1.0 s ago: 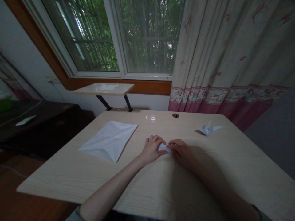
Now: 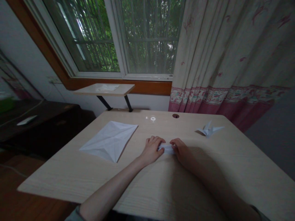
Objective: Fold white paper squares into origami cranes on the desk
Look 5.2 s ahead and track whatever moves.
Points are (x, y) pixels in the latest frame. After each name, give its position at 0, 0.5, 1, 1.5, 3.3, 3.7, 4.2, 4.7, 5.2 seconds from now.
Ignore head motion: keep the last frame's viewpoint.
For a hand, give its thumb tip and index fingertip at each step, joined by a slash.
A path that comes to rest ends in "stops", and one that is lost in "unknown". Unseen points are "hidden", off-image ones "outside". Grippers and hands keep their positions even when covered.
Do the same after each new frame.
left hand: (162, 149)/(166, 144) (163, 149)/(166, 144) (164, 147)/(167, 144) (162, 145)/(168, 141) (164, 151)/(167, 148) (165, 147)/(165, 147) (164, 147)/(166, 135) (164, 147)/(168, 141) (165, 150)/(167, 142)

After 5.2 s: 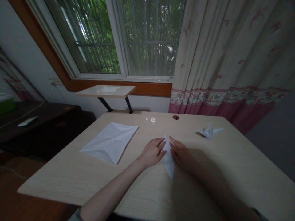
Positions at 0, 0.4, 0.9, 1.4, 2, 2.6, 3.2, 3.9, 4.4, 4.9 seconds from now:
white folded origami crane: (168, 155) (168, 154) (169, 154) (171, 152) (170, 139) (165, 143) (167, 148) (168, 149) (169, 145) (169, 145)
left hand: (166, 152)/(168, 144) (166, 151)/(167, 144) (167, 150)/(167, 143) (167, 150)/(168, 142) (163, 145)/(167, 139) (162, 142)/(163, 140) (163, 146)/(164, 139) (162, 150)/(168, 147) (166, 149)/(167, 149) (165, 149)/(166, 139)
right hand: (173, 150)/(166, 144) (173, 148)/(170, 141) (172, 148)/(174, 151) (173, 147)/(172, 148) (179, 147)/(174, 142) (173, 155)/(164, 152) (173, 153)/(168, 151) (178, 152)/(172, 150) (174, 150)/(173, 150) (173, 149)/(170, 144)

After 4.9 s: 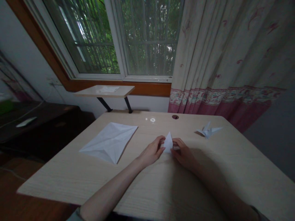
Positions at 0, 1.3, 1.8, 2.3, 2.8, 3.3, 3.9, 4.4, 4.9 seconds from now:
left hand: (164, 148)/(166, 138) (166, 149)/(167, 145) (168, 152)/(168, 146) (166, 148)/(164, 136) (168, 149)/(165, 145) (168, 148)/(166, 147) (168, 148)/(167, 146) (166, 146)/(164, 140) (166, 146)/(166, 145)
right hand: (172, 149)/(169, 143) (173, 145)/(174, 150) (173, 146)/(174, 153) (172, 147)/(173, 150) (173, 145)/(171, 147) (171, 150)/(167, 148) (173, 149)/(168, 144) (173, 150)/(169, 146) (172, 151)/(169, 142)

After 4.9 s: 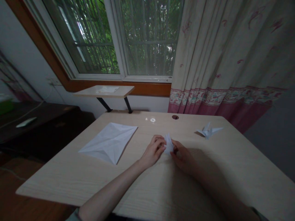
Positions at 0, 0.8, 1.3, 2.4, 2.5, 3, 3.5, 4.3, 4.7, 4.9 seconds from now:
white folded origami crane: (169, 145) (167, 148) (166, 150) (169, 153) (169, 152) (168, 146) (169, 140) (168, 143) stops
left hand: (165, 147)/(166, 146) (165, 146)/(168, 147) (165, 147)/(166, 150) (162, 152)/(160, 153) (162, 150)/(159, 152) (161, 140)/(160, 142) unknown

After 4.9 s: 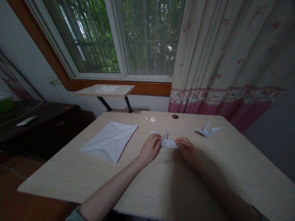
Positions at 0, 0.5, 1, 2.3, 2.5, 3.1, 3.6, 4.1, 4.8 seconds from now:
white folded origami crane: (166, 142) (169, 146) (172, 149) (172, 149) (171, 150) (172, 155) (166, 145) (169, 142) (205, 142)
left hand: (161, 141)/(163, 141) (164, 144)/(167, 144) (166, 148)/(171, 148) (165, 148)/(170, 147) (164, 145)/(169, 143) (165, 145)/(164, 145) (155, 137)/(157, 139) (157, 136)/(157, 140) (191, 143)/(187, 146)
right hand: (177, 141)/(176, 147) (179, 140)/(178, 140) (177, 142)/(179, 146) (177, 142)/(177, 143) (176, 143)/(176, 146) (176, 145)/(175, 147) (173, 147)/(173, 137) (180, 141)/(181, 133) (218, 135)/(221, 132)

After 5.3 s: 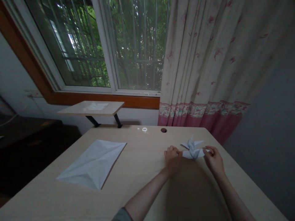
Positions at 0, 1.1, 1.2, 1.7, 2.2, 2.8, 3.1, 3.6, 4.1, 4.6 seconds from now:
creased white paper square: (94, 162) (94, 162) (94, 162) (94, 162) (105, 160) (115, 154) (132, 152) (153, 163) (152, 166) (151, 168)
left hand: (181, 152)/(181, 155) (159, 144)/(160, 143) (153, 143)/(154, 143) (110, 151)/(113, 148) (95, 152)/(93, 148) (101, 150)/(103, 147) (114, 144)/(115, 144) (136, 157)/(135, 155) (142, 158)/(145, 150) (144, 168)/(147, 157)
right hand: (204, 149)/(206, 148) (199, 140)/(199, 135) (190, 139)/(191, 133) (137, 155)/(133, 150) (123, 159)/(120, 155) (127, 155)/(125, 158) (147, 148)/(147, 148) (169, 159)/(168, 152) (166, 161)/(162, 156) (164, 167)/(159, 159)

